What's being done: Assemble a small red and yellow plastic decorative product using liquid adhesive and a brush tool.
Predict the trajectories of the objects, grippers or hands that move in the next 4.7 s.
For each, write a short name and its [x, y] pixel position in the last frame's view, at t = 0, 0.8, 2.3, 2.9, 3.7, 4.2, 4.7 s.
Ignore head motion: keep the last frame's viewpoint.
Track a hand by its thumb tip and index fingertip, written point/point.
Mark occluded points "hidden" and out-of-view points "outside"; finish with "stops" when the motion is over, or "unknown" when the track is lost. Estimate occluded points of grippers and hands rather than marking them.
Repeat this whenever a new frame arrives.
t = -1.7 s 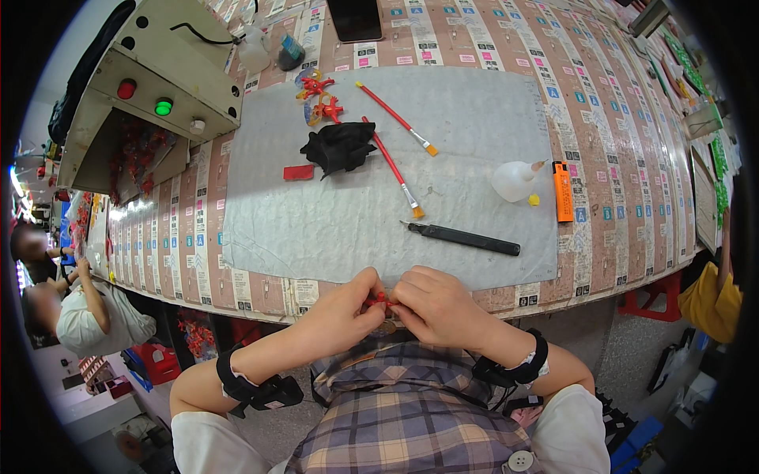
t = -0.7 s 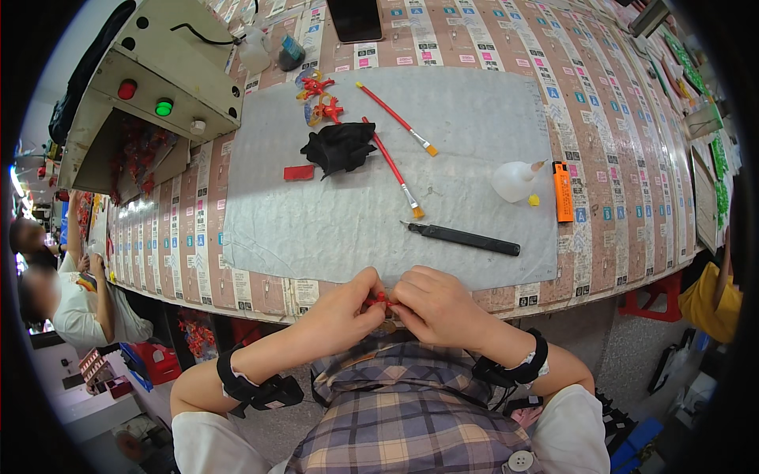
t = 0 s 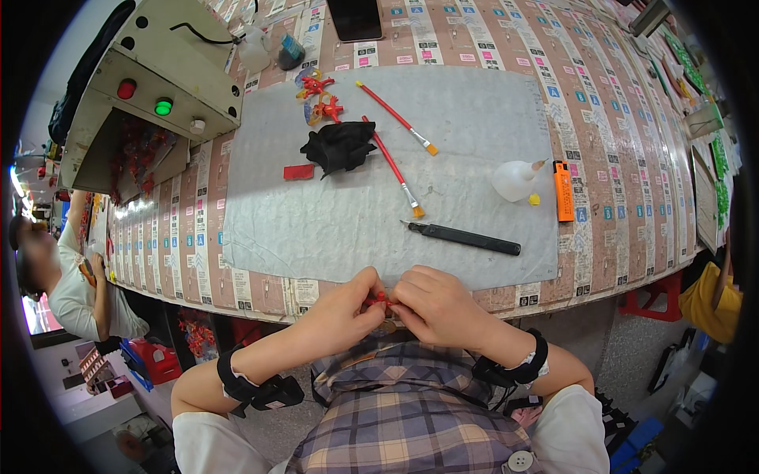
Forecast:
red and yellow plastic figurine: [379, 301] [381, 301] [381, 305] [362, 310] [373, 298] [383, 303] [385, 305]
red-handled flat brush: [393, 166] [393, 166] [393, 166] [405, 169] [422, 312] [471, 287] [465, 312]
left hand: [381, 307]/[376, 297] [381, 309]/[375, 298] [376, 322]/[394, 264] [361, 329]/[373, 263] [376, 319]/[385, 260] [381, 322]/[398, 267] [388, 330]/[395, 266]

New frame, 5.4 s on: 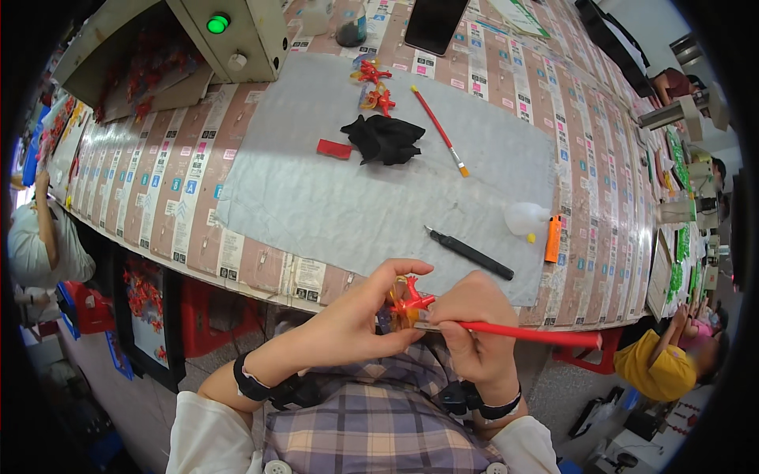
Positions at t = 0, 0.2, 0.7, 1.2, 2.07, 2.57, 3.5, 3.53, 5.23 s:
red and yellow plastic figurine: [409, 306] [409, 310] [408, 306] [409, 307] [412, 298] [405, 297] [210, 238] [191, 244] hidden
red-handled flat brush: [504, 331] [500, 326] [530, 323] [464, 302] [470, 315] [501, 325] [470, 234] [453, 225] [406, 184]
left hand: [416, 334]/[429, 264] [415, 337]/[428, 268] [414, 338]/[426, 264] [423, 339]/[428, 260] [415, 336]/[422, 258] [406, 338]/[412, 254] [200, 250]/[217, 216] [173, 253]/[191, 226] [238, 23]/[238, 19]
right hand: [423, 324]/[428, 319] [434, 322]/[436, 318] [486, 312]/[471, 308] [444, 292]/[435, 272] [431, 301]/[441, 296] [469, 303]/[461, 287] [473, 216]/[468, 196] [471, 217]/[467, 196] [425, 280]/[427, 252]

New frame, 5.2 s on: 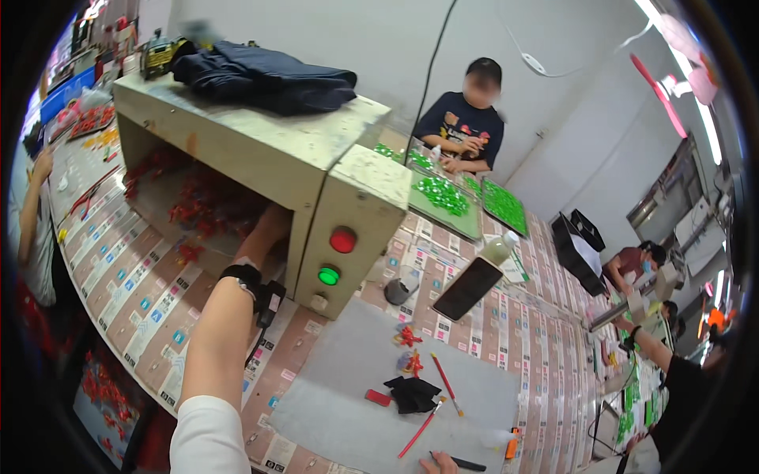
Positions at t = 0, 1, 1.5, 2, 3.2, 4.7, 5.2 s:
red and yellow plastic figurine: hidden hidden hidden hidden [369, 437] outside [246, 245]
red and yellow plastic figurine: hidden hidden hidden hidden [406, 452] [387, 472] [242, 207]
left hand: [295, 207]/[295, 200] [215, 180]/[230, 179] [256, 187]/[260, 185] [256, 191]/[248, 185] [375, 444]/[369, 422] [371, 467]/[374, 471] [246, 221]/[247, 233]
right hand: outside/[426, 461] outside/[411, 466] outside/[417, 469] outside/[420, 468] [380, 473]/[416, 435] outside/[380, 454] [394, 469]/[410, 441]

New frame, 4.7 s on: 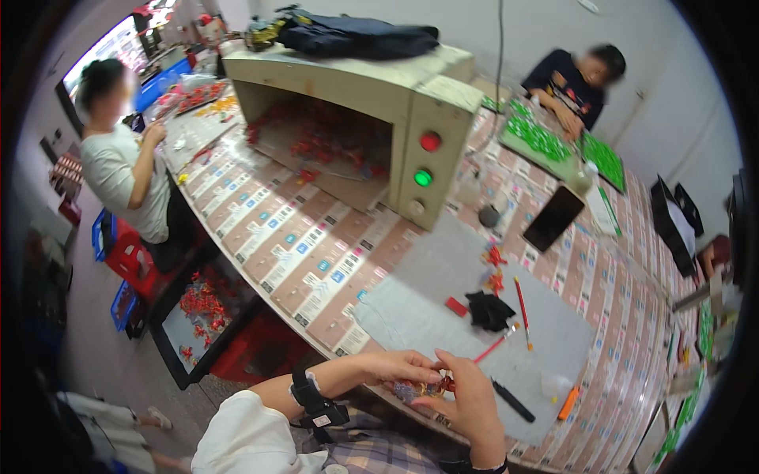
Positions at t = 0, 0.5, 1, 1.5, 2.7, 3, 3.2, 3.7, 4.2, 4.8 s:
red and yellow plastic figurine: [406, 389] [358, 165] [420, 327] [464, 388] [467, 408] stops
red and yellow plastic figurine: [444, 383] [354, 135] hidden hidden hidden hidden hidden hidden hidden hidden
left hand: [432, 378]/[434, 387] [358, 144]/[359, 156] [422, 301]/[435, 306] [472, 363]/[483, 374] [463, 435]/[483, 391] [463, 438]/[486, 390] [462, 433]/[484, 389] [462, 438]/[485, 394] [460, 437]/[482, 399] [453, 412]/[465, 406]
right hand: [412, 403]/[441, 352] [452, 382]/[474, 352] [454, 378]/[457, 362] [472, 395]/[476, 385] [462, 426]/[473, 417] [458, 426]/[471, 418] [461, 423]/[468, 414] [474, 421]/[482, 413] [473, 422]/[483, 417] [464, 423]/[478, 413]

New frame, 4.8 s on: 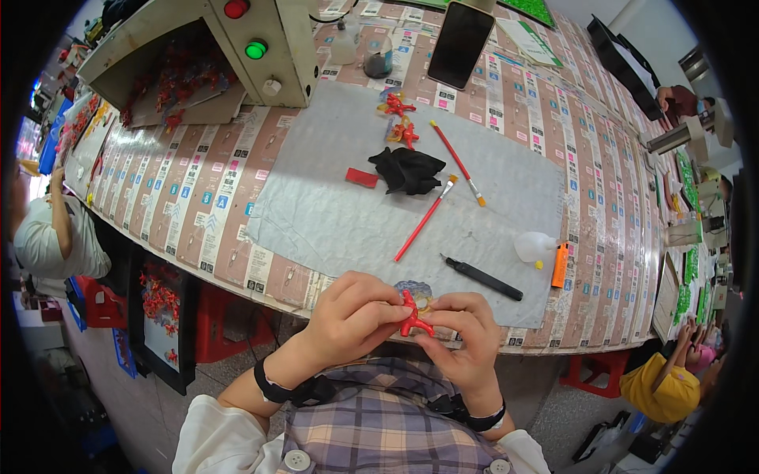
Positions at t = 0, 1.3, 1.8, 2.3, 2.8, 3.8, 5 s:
black craft knife: [483, 277] [469, 272] [462, 322] [412, 325] [401, 320] [405, 314] hidden
red and yellow plastic figurine: [413, 312] [394, 311] [392, 309] [386, 306] [389, 300] [393, 297] [399, 295]
left hand: [399, 319]/[405, 310] [392, 319]/[402, 307] [392, 318]/[397, 303] [390, 317]/[385, 296] [389, 310]/[388, 290] [398, 300]/[389, 286] [402, 299]/[392, 287]
right hand: [416, 332]/[426, 315] [471, 282]/[470, 256] [445, 324]/[447, 286] [402, 336]/[409, 290] [398, 330]/[403, 284] [400, 324]/[404, 277] [414, 317]/[414, 287]

